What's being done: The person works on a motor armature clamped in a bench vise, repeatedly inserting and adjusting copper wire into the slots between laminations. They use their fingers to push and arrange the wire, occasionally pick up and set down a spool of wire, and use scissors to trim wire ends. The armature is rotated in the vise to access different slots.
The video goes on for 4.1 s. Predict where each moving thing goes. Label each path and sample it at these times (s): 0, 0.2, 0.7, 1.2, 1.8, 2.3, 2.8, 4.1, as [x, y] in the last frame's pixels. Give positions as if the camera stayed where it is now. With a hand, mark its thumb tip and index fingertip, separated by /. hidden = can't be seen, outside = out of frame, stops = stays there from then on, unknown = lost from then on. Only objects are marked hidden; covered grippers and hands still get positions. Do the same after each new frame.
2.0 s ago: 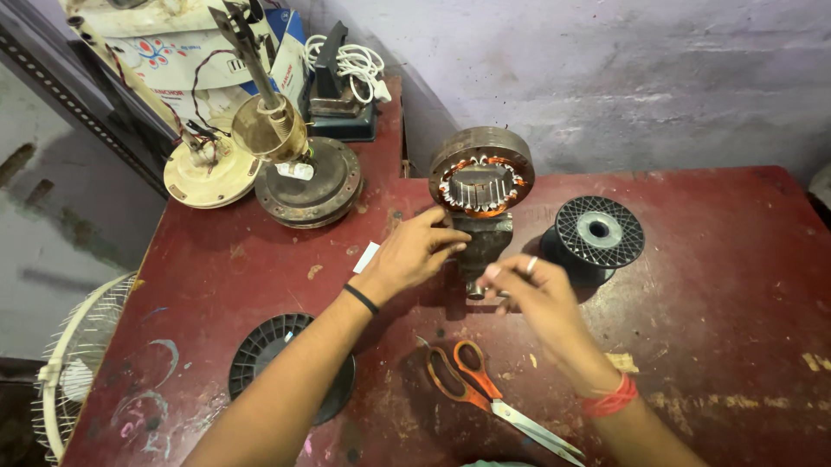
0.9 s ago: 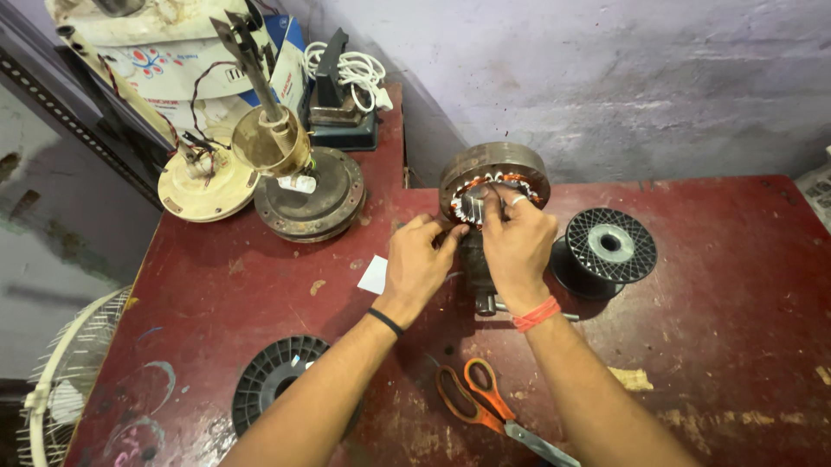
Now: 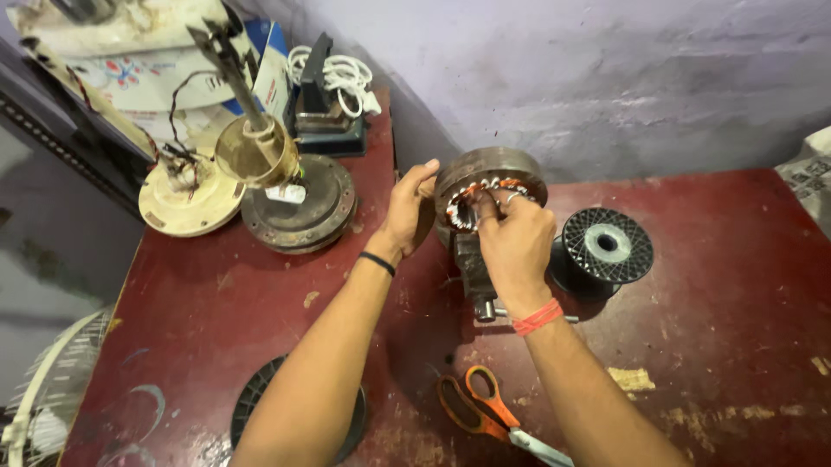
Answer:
thin copper wire strand: [473, 204] [473, 203] [463, 232] [459, 231] [460, 230] [461, 227] [472, 227] [471, 226]
left hand: [430, 163]/[465, 184] [434, 167]/[466, 184] [432, 175]/[459, 188] [430, 175]/[460, 188] [423, 188]/[450, 188] [429, 224]/[462, 190] [423, 206]/[456, 187] [448, 242]/[465, 200]
right hand: [482, 191]/[482, 190] [483, 192]/[483, 198] [462, 244]/[469, 230] [456, 239]/[463, 234] [459, 238]/[465, 235] [461, 239]/[466, 233] [472, 238]/[479, 228] [475, 235]/[480, 221]

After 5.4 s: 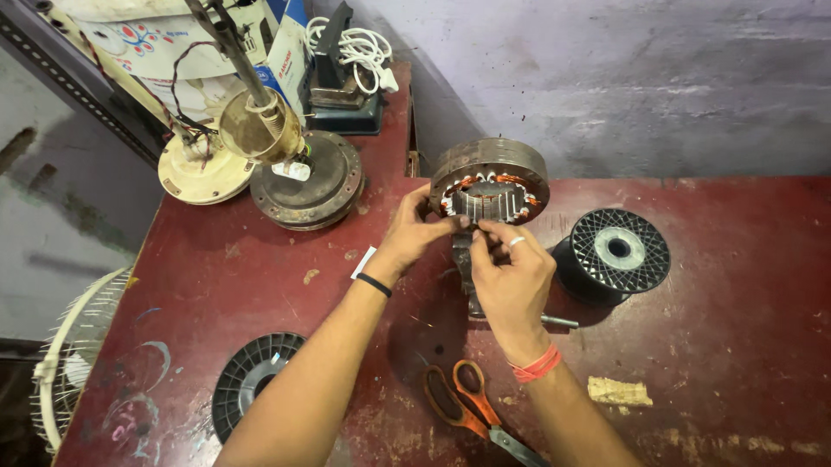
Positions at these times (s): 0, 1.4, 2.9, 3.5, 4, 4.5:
thin copper wire strand: [474, 221] [461, 239] [469, 223] [465, 223] [465, 225] [464, 231]
right hand: [479, 234]/[484, 222] [462, 256]/[468, 246] [479, 229]/[494, 172] [479, 229]/[488, 190] [486, 232]/[496, 166] unknown

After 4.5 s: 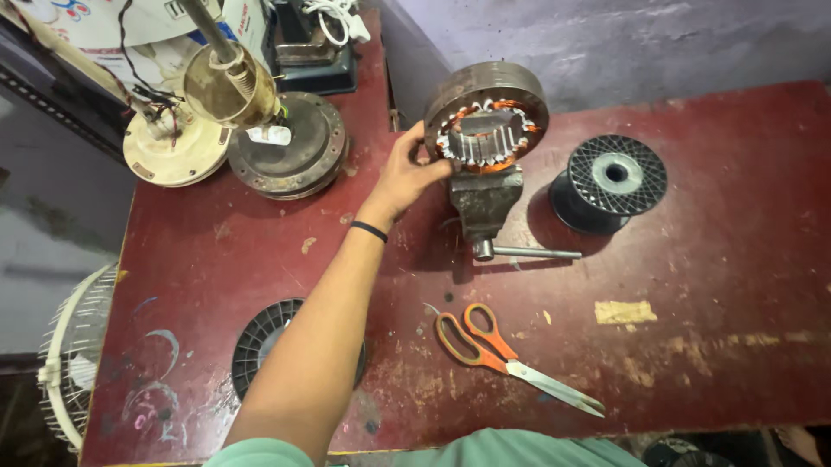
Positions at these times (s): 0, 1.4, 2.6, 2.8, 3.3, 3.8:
left hand: [451, 169]/[453, 132] [443, 165]/[445, 129] [451, 158]/[452, 131] [449, 160]/[452, 119] [455, 162]/[450, 107] [456, 160]/[456, 112]

